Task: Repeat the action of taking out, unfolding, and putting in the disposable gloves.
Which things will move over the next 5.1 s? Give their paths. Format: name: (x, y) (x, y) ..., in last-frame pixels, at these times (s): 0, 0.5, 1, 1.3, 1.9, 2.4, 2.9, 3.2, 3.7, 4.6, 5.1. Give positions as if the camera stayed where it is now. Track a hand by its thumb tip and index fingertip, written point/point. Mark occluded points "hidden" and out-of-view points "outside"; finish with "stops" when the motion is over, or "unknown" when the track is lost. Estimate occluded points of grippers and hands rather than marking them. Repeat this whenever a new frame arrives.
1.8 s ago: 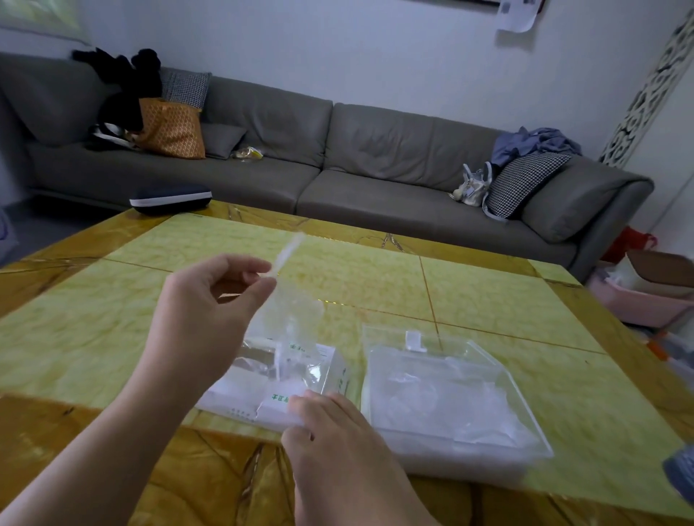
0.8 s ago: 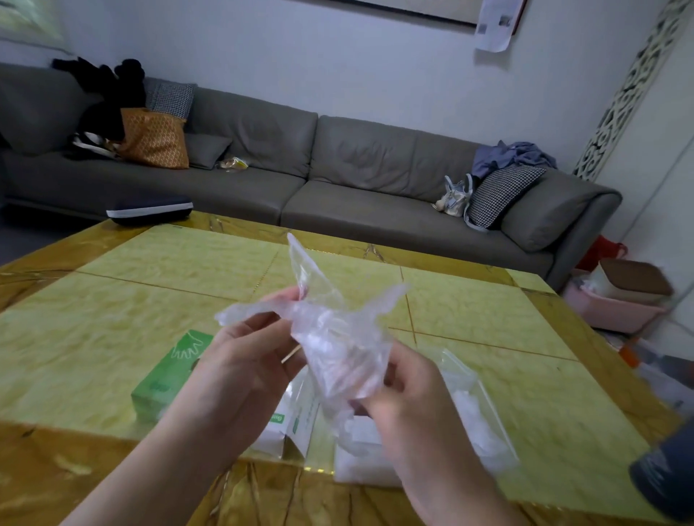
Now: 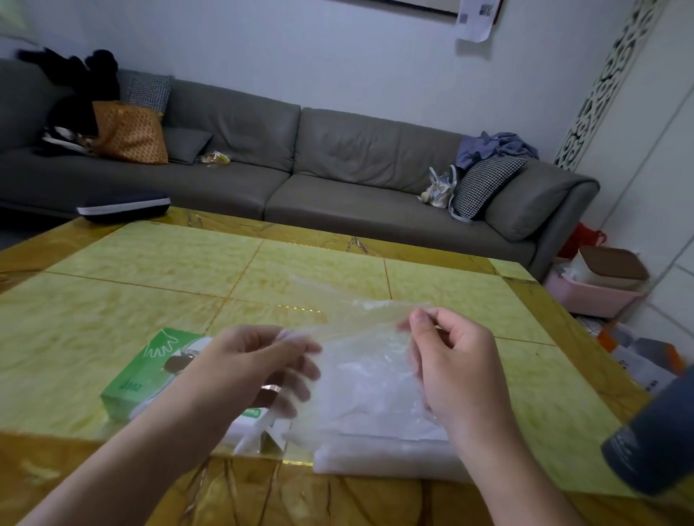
clear disposable plastic glove: (352, 363) (355, 356) (367, 341) (388, 354) (415, 396) (417, 403) (400, 410) (398, 403) (393, 413) (399, 418) (402, 418)
left hand: (305, 341)/(320, 360) (306, 345)/(316, 357) (287, 313)/(290, 348) (297, 307)/(290, 348) (405, 405)/(385, 396) (388, 437)/(388, 388) (400, 435)/(403, 391) (396, 421)/(387, 380) (356, 432)/(365, 399) (367, 418)/(364, 404) (351, 408)/(365, 402)
right hand: (420, 313)/(402, 333) (429, 312)/(410, 333) (449, 308)/(431, 329) (471, 316)/(454, 336) (454, 361)/(462, 385) (465, 373)/(472, 377) (407, 402)/(408, 380) (401, 418)/(388, 376) (404, 440)/(398, 395) (409, 443)/(398, 398) (445, 419)/(418, 390)

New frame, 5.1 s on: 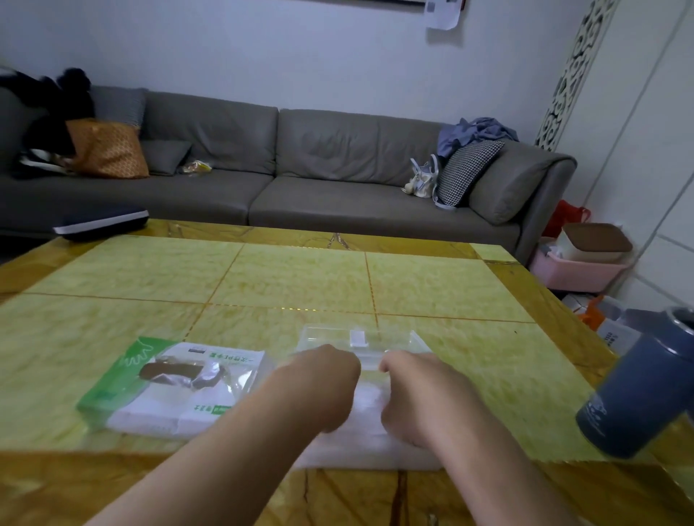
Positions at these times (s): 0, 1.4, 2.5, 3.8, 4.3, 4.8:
clear disposable plastic glove: hidden (159, 323) (310, 318) (319, 321) (404, 391) (392, 397)
left hand: (318, 398)/(331, 391) (119, 274)/(143, 277) (262, 343)/(281, 351) (244, 319)/(271, 309) (394, 363)/(403, 344) (386, 426)/(383, 364)
right hand: (409, 401)/(386, 375) (234, 455)/(207, 413) (348, 310)/(350, 325) (373, 320)/(368, 326) (418, 341)/(426, 363) (412, 357)/(418, 356)

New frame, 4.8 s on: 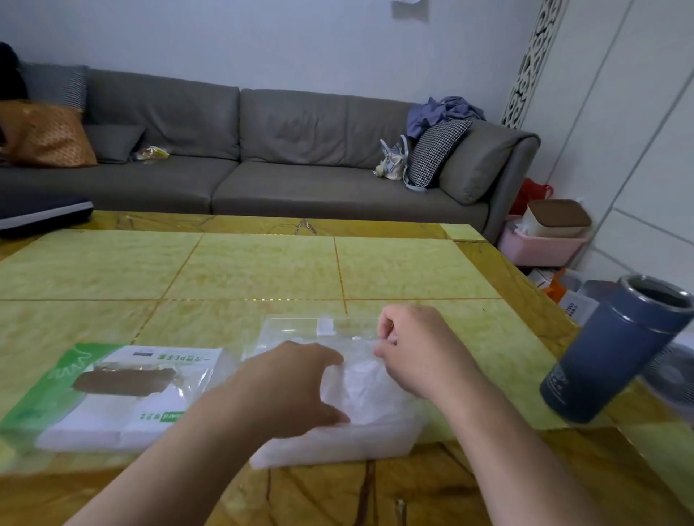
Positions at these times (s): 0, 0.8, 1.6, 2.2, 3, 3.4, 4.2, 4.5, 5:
clear disposable plastic glove: (360, 385) (339, 392) (338, 398) (291, 380) hidden hidden hidden hidden hidden
clear disposable plastic glove: hidden hidden hidden hidden hidden (116, 337) (190, 338) (230, 322) (233, 354)
left hand: (352, 416)/(349, 351) (309, 422)/(335, 357) (287, 407)/(308, 382) (252, 334)/(278, 329) (139, 395)/(135, 425) (108, 315)/(96, 307) (156, 326)/(164, 304) (183, 331)/(201, 308) (205, 344)/(226, 349)
right hand: (379, 342)/(385, 340) (386, 419)/(359, 380) (368, 428)/(342, 376) (343, 363)/(316, 343) (165, 442)/(146, 420) (177, 443)/(163, 416) (211, 346)/(212, 337) (229, 316)/(260, 332) (234, 318)/(255, 342)

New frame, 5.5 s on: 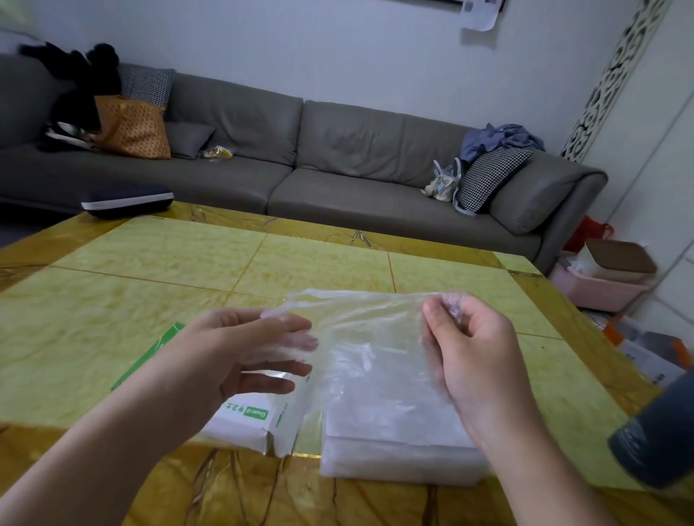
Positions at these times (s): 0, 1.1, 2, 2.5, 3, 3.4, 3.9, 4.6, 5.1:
clear disposable plastic glove: (363, 342) (363, 340) (379, 331) (385, 331) (392, 321) (399, 337) (433, 393) (431, 403) (411, 404)
left hand: (299, 325)/(312, 330) (244, 266)/(281, 305) (345, 330)/(350, 343) (313, 322)/(322, 369) (399, 378)/(398, 371) (401, 386)/(392, 430) (475, 376)/(466, 363) (423, 430)/(401, 383) (426, 432)/(410, 382)
right hand: (433, 301)/(423, 325) (444, 300)/(425, 318) (459, 299)/(440, 315) (466, 297)/(448, 311) (489, 296)/(465, 310) (491, 296)/(468, 308) (469, 338)/(465, 364) (484, 377)/(484, 358) (426, 417)/(419, 388)

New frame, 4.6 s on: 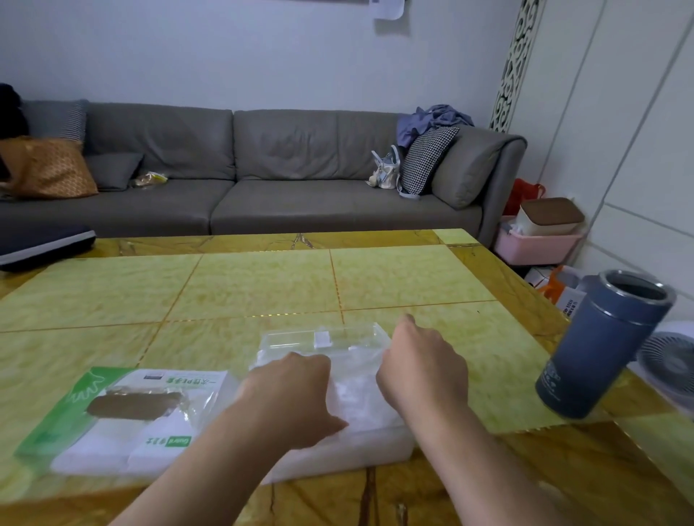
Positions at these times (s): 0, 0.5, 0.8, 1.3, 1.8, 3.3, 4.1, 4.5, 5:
clear disposable plastic glove: (356, 390) (334, 396) (339, 398) (334, 409) (330, 412) hidden hidden hidden hidden
clear disposable plastic glove: hidden hidden hidden hidden hidden hidden (155, 406) (139, 378) (135, 336)
left hand: (346, 418)/(327, 377) (346, 420)/(335, 374) (338, 383)/(344, 355) (311, 422)/(301, 412) (301, 424)/(301, 406) (183, 358)/(195, 371) (124, 400)/(126, 411) (124, 353)/(122, 360) (88, 310)/(111, 323)
right hand: (402, 354)/(401, 336) (346, 405)/(343, 378) (346, 421)/(327, 378) (347, 433)/(338, 382) (351, 429)/(333, 390) (281, 368)/(260, 341) outside/(174, 471) outside/(183, 478) (155, 509)/(137, 468)

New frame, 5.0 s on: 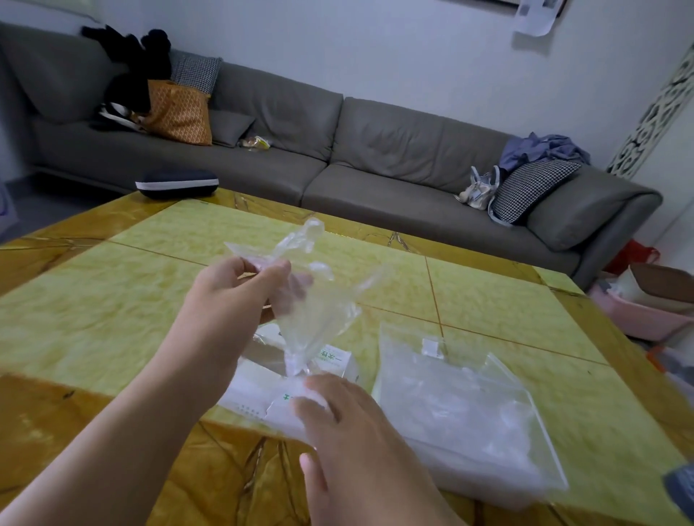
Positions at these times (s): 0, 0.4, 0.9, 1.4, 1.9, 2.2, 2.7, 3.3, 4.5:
clear disposable plastic glove: (309, 298) (338, 346) (409, 342) (410, 345) (415, 353) (418, 356) (410, 324) (486, 412) (456, 413)
left hand: (283, 262)/(289, 279) (329, 277)/(348, 297) (393, 338)/(382, 319) (395, 354)/(393, 331) (381, 323)/(390, 317) (379, 330)/(392, 321) (372, 311)/(378, 293) (515, 382)/(529, 354) (469, 383)/(466, 359)
right hand: (298, 467)/(286, 422) (343, 350)/(356, 351) (416, 345)/(421, 344) (434, 346)/(454, 309) (455, 335)/(471, 297) (481, 328)/(481, 307) (457, 333)/(456, 339) (519, 371)/(520, 381) (477, 437)/(467, 406)

